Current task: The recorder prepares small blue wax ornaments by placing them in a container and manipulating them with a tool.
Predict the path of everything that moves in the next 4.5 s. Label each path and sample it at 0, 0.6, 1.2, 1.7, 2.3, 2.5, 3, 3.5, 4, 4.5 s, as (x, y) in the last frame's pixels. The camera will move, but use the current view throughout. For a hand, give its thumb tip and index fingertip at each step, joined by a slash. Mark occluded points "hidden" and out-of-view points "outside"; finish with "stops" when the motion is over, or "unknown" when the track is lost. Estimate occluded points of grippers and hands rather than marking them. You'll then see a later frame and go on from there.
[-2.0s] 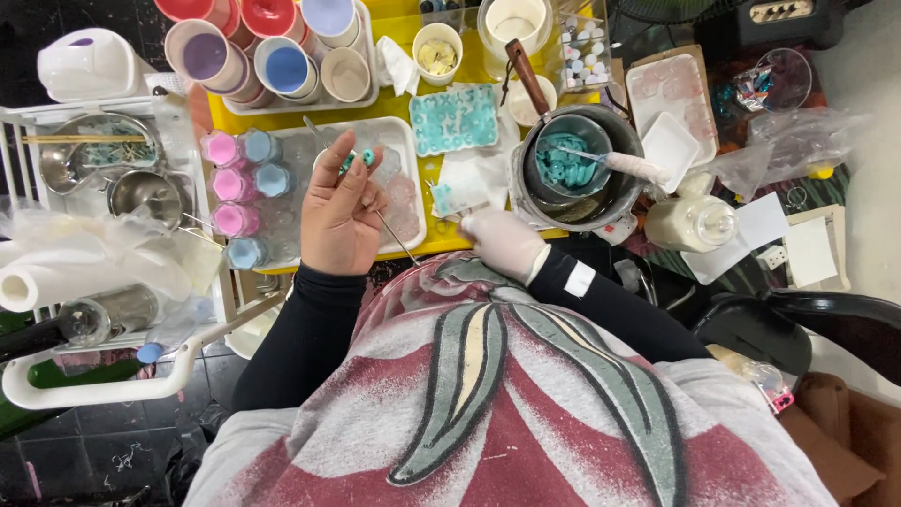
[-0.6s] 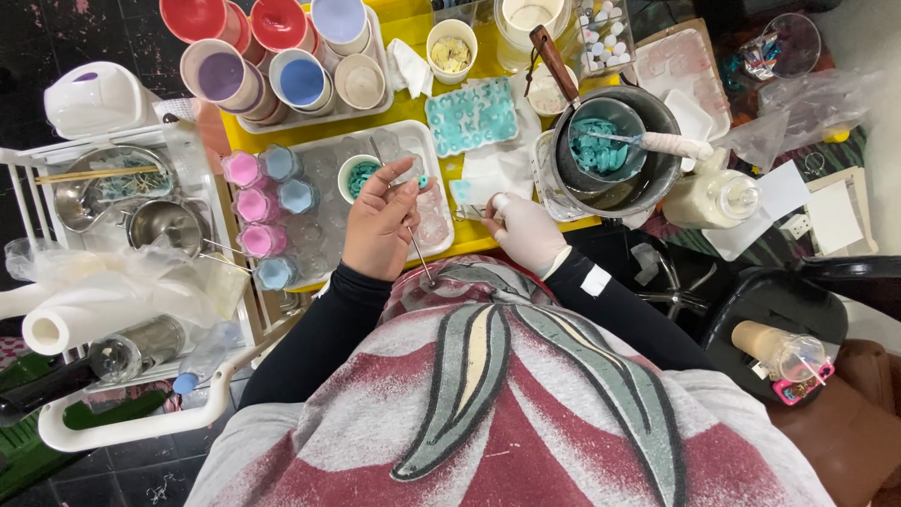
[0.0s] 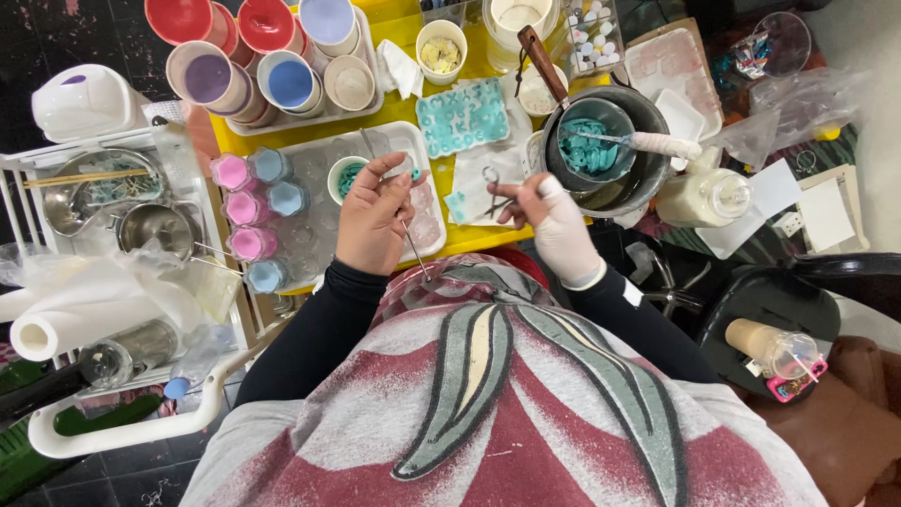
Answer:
small metal scissors: (497, 197) (597, 180) (531, 237) (503, 242) (499, 239) (498, 239) (495, 237) (500, 236) (489, 244) (488, 241)
thin metal rod: (396, 206) (420, 190) hidden hidden hidden hidden hidden hidden hidden hidden
small teal wax ornament: (415, 175) (475, 192) (489, 191) (487, 193) (488, 193) stops
left hand: (403, 180)/(402, 159) (463, 197)/(459, 168) (482, 198)/(478, 170) (478, 201)/(476, 186) (481, 205)/(477, 192) (481, 206)/(477, 189) (481, 208)/(475, 190) (485, 206)/(486, 181) (480, 203)/(476, 191) (483, 201)/(481, 190)
right hand: (524, 189)/(522, 201) (629, 160)/(624, 155) (526, 266)/(536, 258) (510, 265)/(503, 259) (504, 264)/(496, 258) (502, 267)/(494, 257) (497, 267)/(487, 255) (504, 255)/(496, 248) (505, 272)/(484, 260) (502, 271)/(482, 258)

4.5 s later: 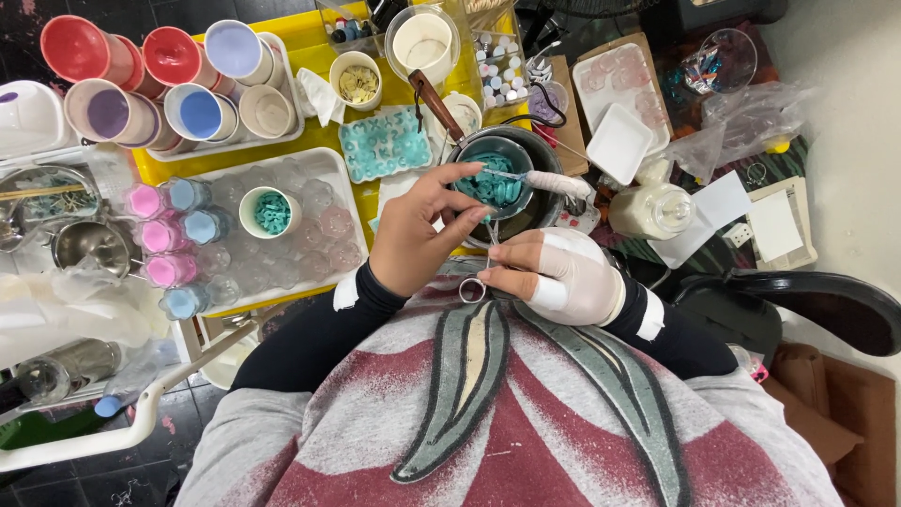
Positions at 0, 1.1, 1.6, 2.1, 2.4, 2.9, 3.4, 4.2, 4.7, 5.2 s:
small metal scissors: (489, 256) (494, 251) (494, 250) (496, 249) (497, 248) (498, 248) (497, 250) (499, 256) (566, 229) (514, 253)
left hand: (481, 216)/(479, 206) (482, 219)/(475, 170) (480, 219)/(473, 173) (483, 222)/(477, 175) (486, 223)/(481, 174) (489, 223)/(486, 183) (489, 224)/(485, 180) (481, 216)/(471, 166) (483, 216)/(479, 168) (484, 217)/(481, 169)
right hand: (502, 286)/(484, 273) (504, 280)/(489, 267) (501, 281)/(486, 268) (502, 280)/(489, 266) (500, 275)/(490, 263) (503, 278)/(491, 264) (500, 282)/(487, 268) (508, 291)/(492, 275) (564, 235)/(572, 226) (509, 279)/(509, 270)

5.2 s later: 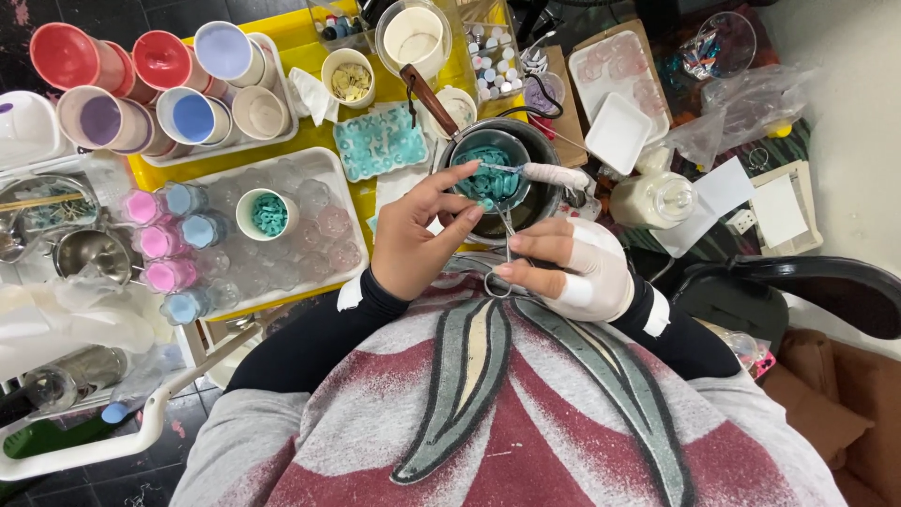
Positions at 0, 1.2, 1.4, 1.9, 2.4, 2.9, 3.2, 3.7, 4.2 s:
small metal scissors: (508, 251) (497, 250) (497, 250) (497, 249) (497, 245) (581, 251) (558, 185) (534, 200) (538, 220)
small teal wax ornament: (486, 204) (489, 206) (488, 208) (488, 210) (491, 210) (475, 195) (466, 196) (471, 210) (491, 233)
left hand: (477, 215)/(473, 166) (482, 219)/(478, 172) (479, 219)/(478, 179) (483, 221)/(483, 171) (485, 220)/(484, 171) (466, 205)/(459, 160) (459, 207)/(446, 159) (456, 216)/(456, 165) (476, 241)/(480, 177)
right hand: (504, 277)/(502, 268) (504, 280)/(485, 267) (502, 278)/(482, 267) (504, 279)/(482, 266) (511, 276)/(486, 260) (576, 247)/(584, 240) (547, 190)/(560, 184) (513, 209)/(538, 180) (496, 255)/(505, 218)

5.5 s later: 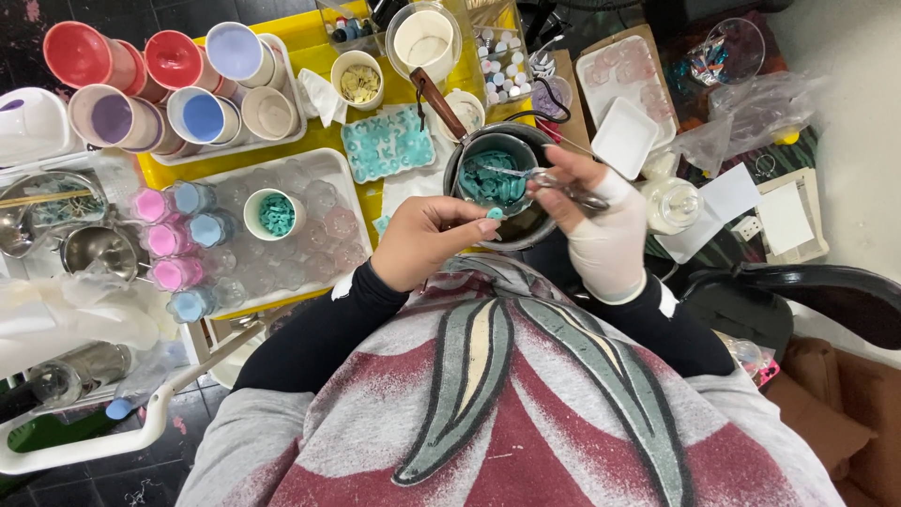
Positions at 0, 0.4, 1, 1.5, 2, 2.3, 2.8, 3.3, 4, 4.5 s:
small metal scissors: (567, 189) (522, 253) (509, 255) stops
right hand: (544, 196)/(551, 152) (521, 291)/(511, 292) (510, 288)/(499, 291) (513, 281)/(503, 281) (513, 282)/(503, 283) (513, 288)/(496, 286) (514, 290)/(494, 288) (510, 280)/(502, 277) stops

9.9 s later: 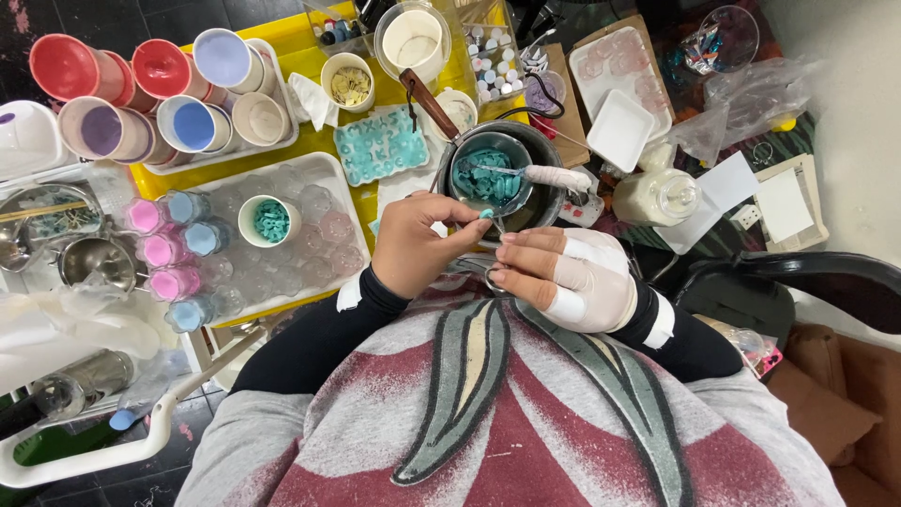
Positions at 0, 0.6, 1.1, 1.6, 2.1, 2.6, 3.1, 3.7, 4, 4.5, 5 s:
small metal scissors: (503, 251) (568, 214) (511, 244) (532, 217) (536, 209) (526, 205) (509, 233) (514, 213) (523, 212) (529, 197) (560, 207)
thin metal rod: hidden hidden hidden hidden hidden hidden hidden (194, 228) (193, 212) (298, 241) (338, 238)
small teal wax ornament: (486, 214) (482, 212) (475, 254) (494, 226) (498, 213) (491, 213) (479, 241) (265, 216) hidden hidden hidden
left hand: (484, 226)/(476, 221) (476, 226)/(481, 224) (473, 264)/(482, 256) (485, 239)/(491, 215) (491, 227)/(486, 219) (491, 233)/(482, 226) (471, 251)/(468, 238) (266, 218)/(253, 219) (265, 213)/(246, 213) (386, 235)/(371, 220) (392, 242)/(377, 201)
right hand: (512, 283)/(496, 271) (563, 232)/(570, 239) (498, 276)/(483, 241) (499, 235)/(510, 217) (498, 219)/(520, 213) (505, 198)/(514, 208) (473, 268)/(469, 235) (476, 239)/(481, 192) (490, 234)/(489, 191) (554, 215)/(508, 158) (526, 254)/(531, 165)

